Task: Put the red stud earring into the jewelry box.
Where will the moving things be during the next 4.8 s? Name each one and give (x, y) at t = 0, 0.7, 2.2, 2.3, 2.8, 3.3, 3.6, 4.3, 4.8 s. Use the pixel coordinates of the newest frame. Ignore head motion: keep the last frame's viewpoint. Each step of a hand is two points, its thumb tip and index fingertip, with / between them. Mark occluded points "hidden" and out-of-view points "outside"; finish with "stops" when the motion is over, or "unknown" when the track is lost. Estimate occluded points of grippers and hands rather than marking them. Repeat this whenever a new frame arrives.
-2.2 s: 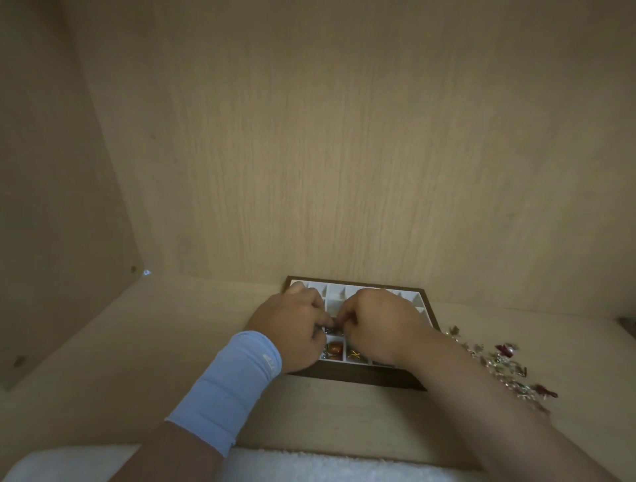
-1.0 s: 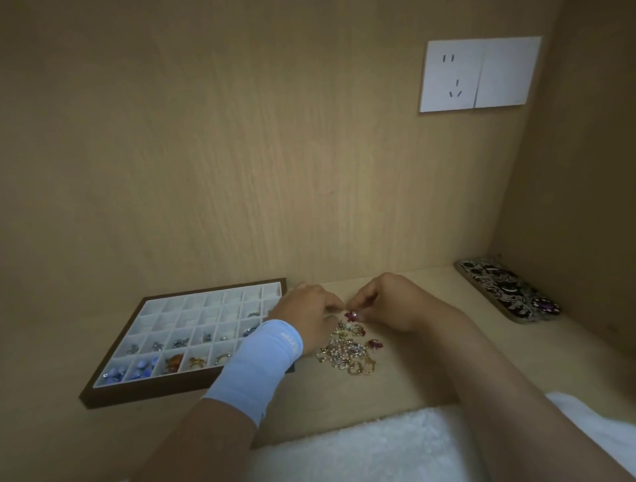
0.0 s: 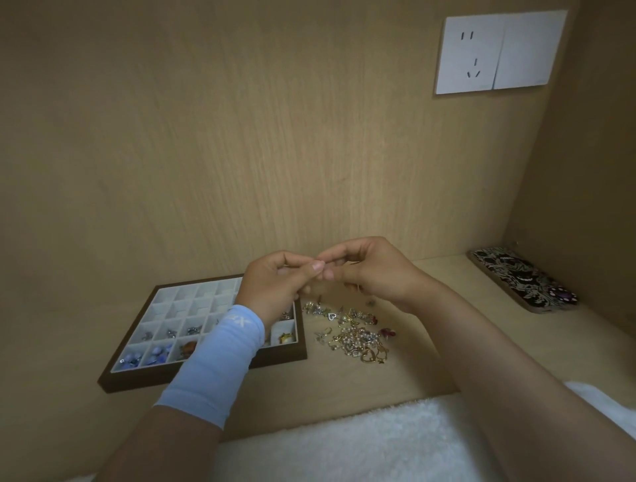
red stud earring: (314, 289) (263, 273) hidden (243, 305) stops
red stud earring: (387, 333) (387, 333) (387, 333) (387, 333) (387, 333) (375, 321) (368, 314) (283, 282) (240, 278)
left hand: (321, 263)/(318, 268) (260, 279)/(266, 283) (223, 309)/(230, 294) (221, 310)/(230, 293) (313, 311)/(323, 308) (366, 322)/(369, 318) (356, 314)/(360, 305) (275, 275)/(279, 278) (224, 276)/(238, 276)
right hand: (325, 276)/(318, 264) (263, 279)/(264, 268) (235, 300)/(238, 307) (240, 296)/(237, 300) (359, 300)/(350, 300) (380, 337)/(383, 328) (367, 301)/(371, 312) (289, 278)/(285, 279) (242, 273)/(244, 279)

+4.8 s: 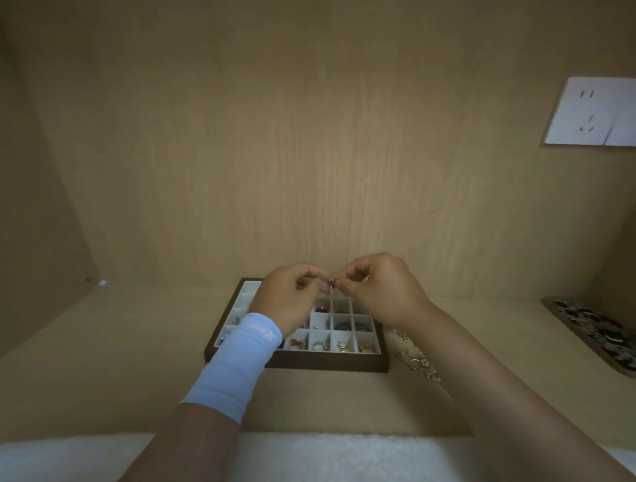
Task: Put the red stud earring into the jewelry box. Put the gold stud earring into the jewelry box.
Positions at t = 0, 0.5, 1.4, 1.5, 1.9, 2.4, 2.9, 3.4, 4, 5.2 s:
red stud earring: (332, 283) (330, 291) (320, 296) (322, 294) (318, 305) hidden hidden hidden (322, 309) (322, 309)
gold stud earring: hidden hidden hidden hidden hidden hidden hidden hidden (399, 312) (352, 285)
left hand: (320, 279)/(333, 280) (324, 314)/(327, 300) (314, 307)/(320, 297) (315, 311)/(322, 298) (309, 307)/(315, 293) (308, 305)/(316, 305) (304, 301)/(316, 303) (313, 302)/(320, 302) (399, 308)/(400, 313) (349, 285)/(351, 282)
right hand: (336, 279)/(336, 284) (334, 285)/(334, 291) (325, 288)/(322, 290) (325, 287)/(324, 288) (316, 294)/(320, 299) (315, 306)/(328, 308) (320, 302)/(332, 302) (363, 282)/(365, 289) (404, 318)/(399, 319) (351, 291)/(355, 286)

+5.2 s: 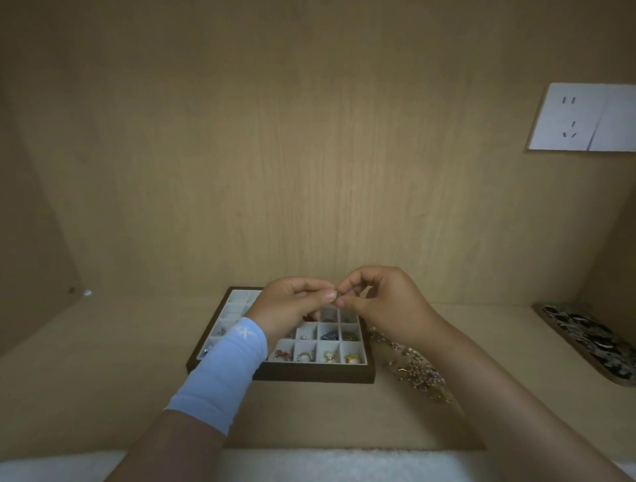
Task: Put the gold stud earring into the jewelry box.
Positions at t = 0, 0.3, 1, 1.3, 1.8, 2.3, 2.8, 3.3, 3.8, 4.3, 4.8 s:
gold stud earring: (337, 294) (304, 276) (283, 303) (283, 306) (285, 312) (286, 317) stops
gold stud earring: hidden hidden hidden hidden hidden (372, 333) (386, 336) (383, 306) (333, 294) hidden hidden
left hand: (334, 294)/(336, 291) (303, 272)/(306, 275) (270, 307)/(281, 302) (268, 304)/(280, 304) (278, 295)/(288, 291) (366, 313)/(377, 315) (382, 322)/(385, 327) (384, 312)/(382, 304) (329, 295)/(335, 290) (272, 316)/(276, 298) (273, 317)/(278, 301)
right hand: (336, 300)/(340, 295) (302, 281)/(305, 279) (288, 302)/(289, 307) (284, 305)/(284, 312) (308, 290)/(307, 295) (418, 325)/(411, 323) (387, 331)/(386, 332) (385, 300)/(387, 306) (337, 291)/(335, 297) (287, 299)/(291, 306) (286, 310)/(297, 318)

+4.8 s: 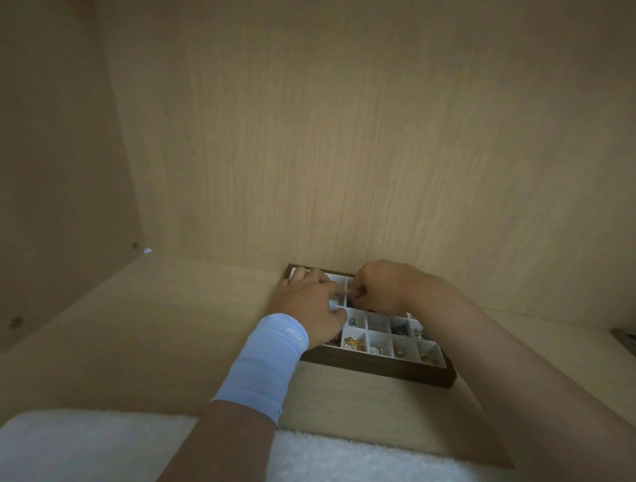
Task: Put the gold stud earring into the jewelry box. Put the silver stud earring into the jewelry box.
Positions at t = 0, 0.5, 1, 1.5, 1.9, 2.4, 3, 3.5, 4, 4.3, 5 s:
silver stud earring: hidden hidden hidden hidden (487, 312) (452, 290) (355, 245) (331, 254) (331, 296) stops
left hand: (344, 303)/(347, 287) (369, 301)/(374, 286) (469, 329)/(479, 322) (485, 340)/(501, 331) (494, 323)/(489, 310) (453, 298)/(451, 283) (355, 250)/(351, 246) (328, 258)/(332, 265) (303, 271)/(311, 273) (320, 279)/(325, 283) (388, 279)/(399, 280)
right hand: (353, 297)/(363, 307) (386, 287)/(383, 292) (509, 340)/(494, 331) (498, 338)/(502, 342) (486, 308)/(482, 318) (452, 289)/(448, 303) (362, 243)/(358, 249) (334, 248)/(332, 254) (330, 294)/(328, 295) (328, 297)/(325, 296) (454, 297)/(450, 296)

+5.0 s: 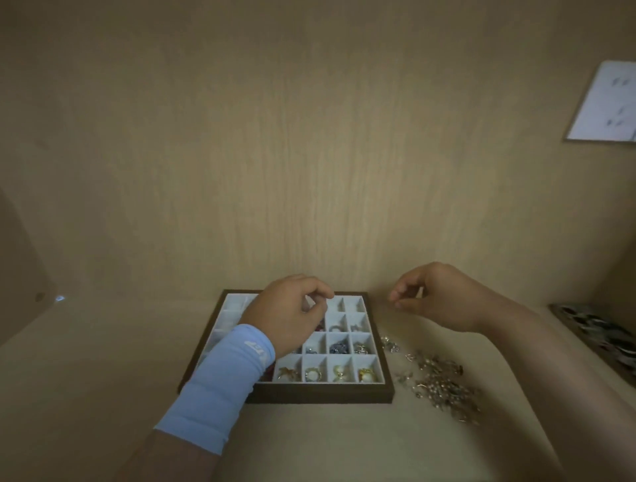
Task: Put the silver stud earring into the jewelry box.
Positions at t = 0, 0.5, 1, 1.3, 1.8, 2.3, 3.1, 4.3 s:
small jeweled stud earring: hidden (414, 343) (412, 322) (388, 305) (329, 298) (265, 293) hidden hidden
left hand: (323, 297)/(335, 296) (410, 339)/(411, 337) (411, 324)/(414, 323) (380, 300)/(387, 297) (323, 292)/(331, 289) (254, 287)/(255, 279) (279, 311)/(286, 313) (350, 317)/(361, 315)
right hand: (395, 304)/(390, 304) (417, 343)/(412, 340) (412, 325)/(405, 325) (397, 316)/(386, 304) (335, 303)/(330, 298) (272, 293)/(267, 291) (317, 293)/(317, 297) (359, 323)/(362, 330)

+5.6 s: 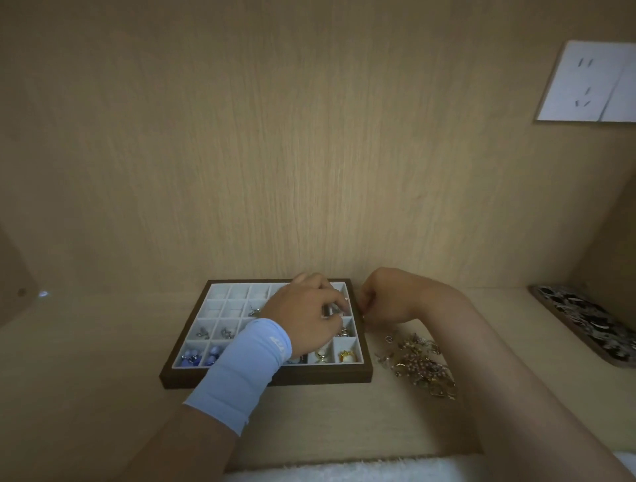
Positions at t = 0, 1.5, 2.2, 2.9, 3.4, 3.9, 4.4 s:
gold stud earring: hidden (218, 285) (220, 299) (223, 312) stops
left hand: (338, 313)/(350, 308) (221, 281)/(223, 281) (234, 298)/(235, 299) (228, 295)/(233, 302) (234, 295)/(235, 306) (229, 296)/(233, 303) (236, 278)/(239, 266)
right hand: (364, 327)/(366, 322) (228, 277)/(225, 280) (251, 292)/(259, 298) (245, 292)/(250, 303) (247, 305)/(262, 308) (252, 296)/(255, 303) (233, 269)/(239, 266)

